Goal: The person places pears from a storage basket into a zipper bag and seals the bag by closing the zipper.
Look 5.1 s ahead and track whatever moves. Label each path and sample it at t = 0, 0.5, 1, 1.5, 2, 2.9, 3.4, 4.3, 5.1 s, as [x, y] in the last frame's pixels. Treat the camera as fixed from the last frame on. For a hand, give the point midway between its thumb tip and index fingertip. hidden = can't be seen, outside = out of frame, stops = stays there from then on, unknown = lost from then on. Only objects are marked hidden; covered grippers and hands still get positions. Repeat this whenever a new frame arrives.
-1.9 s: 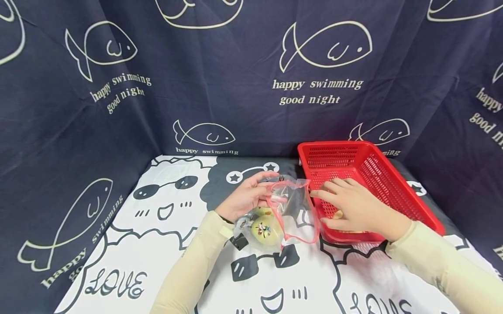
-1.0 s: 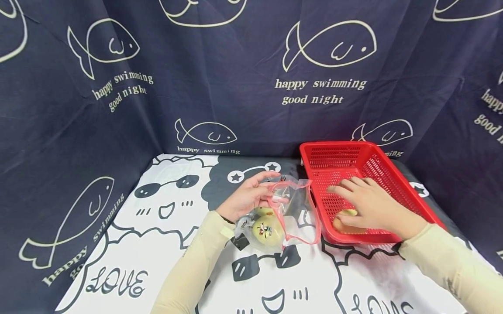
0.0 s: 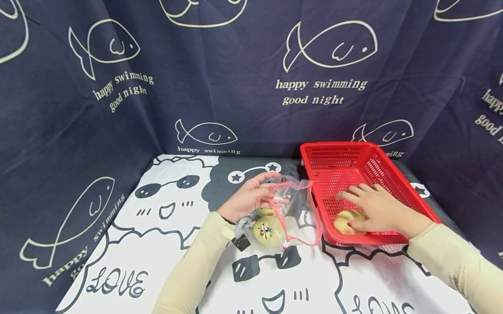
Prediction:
pale yellow pear: [348, 222] [348, 222] [348, 222] [351, 221] [350, 220] [347, 219] [349, 219] [352, 211] [350, 206]
right hand: [349, 213] [351, 216] [354, 220] [356, 223] [357, 222] [352, 221] [355, 221] [360, 213] [360, 208]

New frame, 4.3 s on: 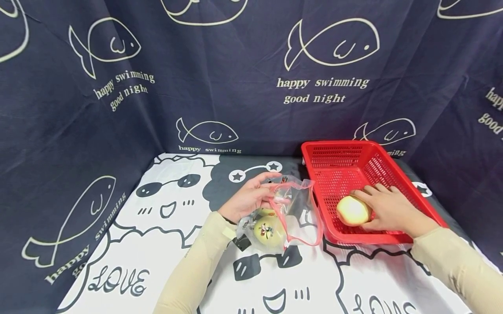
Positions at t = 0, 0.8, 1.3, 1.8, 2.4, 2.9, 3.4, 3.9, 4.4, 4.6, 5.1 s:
pale yellow pear: [354, 210] [352, 206] [349, 206] [346, 206] [341, 208] [336, 210] [333, 214] [326, 217] [320, 220] [318, 220] [313, 220]
right hand: [362, 212] [361, 207] [359, 207] [356, 208] [350, 209] [345, 213] [340, 216] [334, 219] [328, 222] [326, 221] [320, 221]

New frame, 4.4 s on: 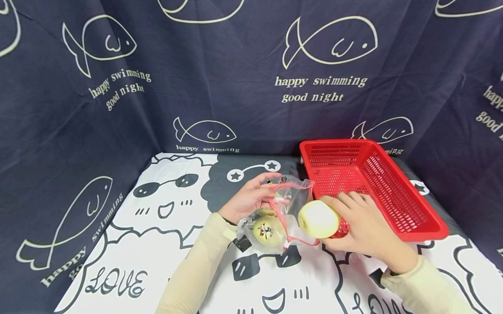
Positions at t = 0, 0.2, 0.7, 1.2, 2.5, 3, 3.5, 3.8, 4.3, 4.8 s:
pale yellow pear: [319, 219] [317, 219] [311, 219] [307, 219] [298, 218] [297, 218] [295, 220] [294, 222] stops
right hand: [327, 221] [325, 221] [319, 221] [315, 220] [305, 221] [303, 220] [301, 223] stops

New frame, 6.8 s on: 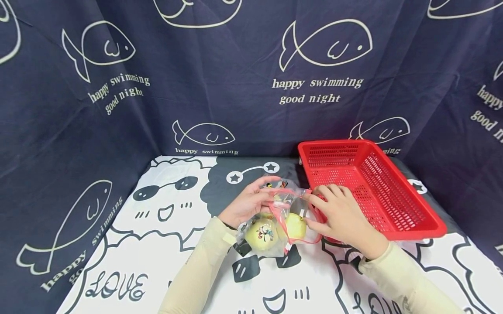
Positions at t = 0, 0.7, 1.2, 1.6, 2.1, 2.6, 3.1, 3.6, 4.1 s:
right hand: [311, 210] [318, 200] [320, 198] [320, 197] [316, 198] [316, 199] [315, 198] [314, 194] [314, 191]

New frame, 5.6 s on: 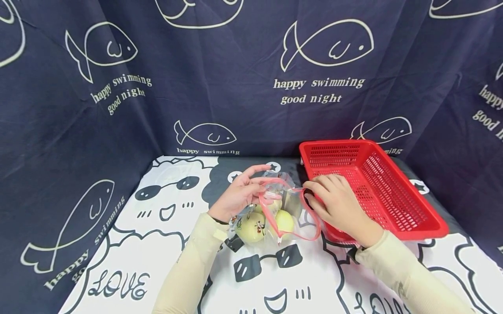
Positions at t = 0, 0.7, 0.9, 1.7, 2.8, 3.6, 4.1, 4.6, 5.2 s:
clear zipper bag with pink rim: [274, 214] [275, 214] [275, 214] [276, 210] [277, 200] [279, 194] [278, 191] stops
pale yellow pear: [281, 223] [281, 223] [281, 223] [280, 222] [279, 216] [280, 208] [280, 209] [277, 205] [279, 204]
left hand: [273, 179] [273, 177] [273, 177] [268, 173] [261, 163] [261, 161] [259, 158] [255, 154] [258, 151]
right hand: [310, 192] [311, 207] [310, 207] [312, 192] [310, 172] [309, 157] [308, 152] [310, 147] [313, 144]

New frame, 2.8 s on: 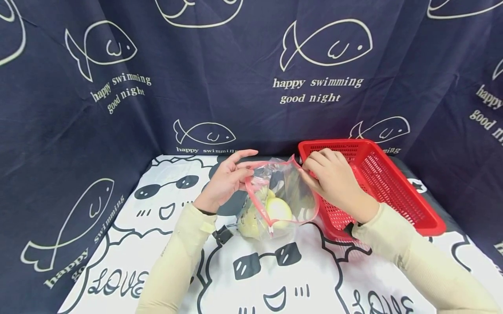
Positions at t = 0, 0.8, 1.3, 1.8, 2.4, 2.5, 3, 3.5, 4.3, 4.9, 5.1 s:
clear zipper bag with pink rim: [277, 199] [278, 192] [278, 190] [275, 188] stops
pale yellow pear: [279, 213] [279, 206] [278, 206] [276, 203] [278, 200] stops
left hand: [260, 162] [260, 160] [258, 157] [255, 153] [258, 150] [258, 150] [257, 150] [258, 154] [259, 168] [255, 177] [255, 183]
right hand: [308, 171] [308, 156] [307, 150] [309, 146] [312, 143] [312, 143] [307, 143] stops

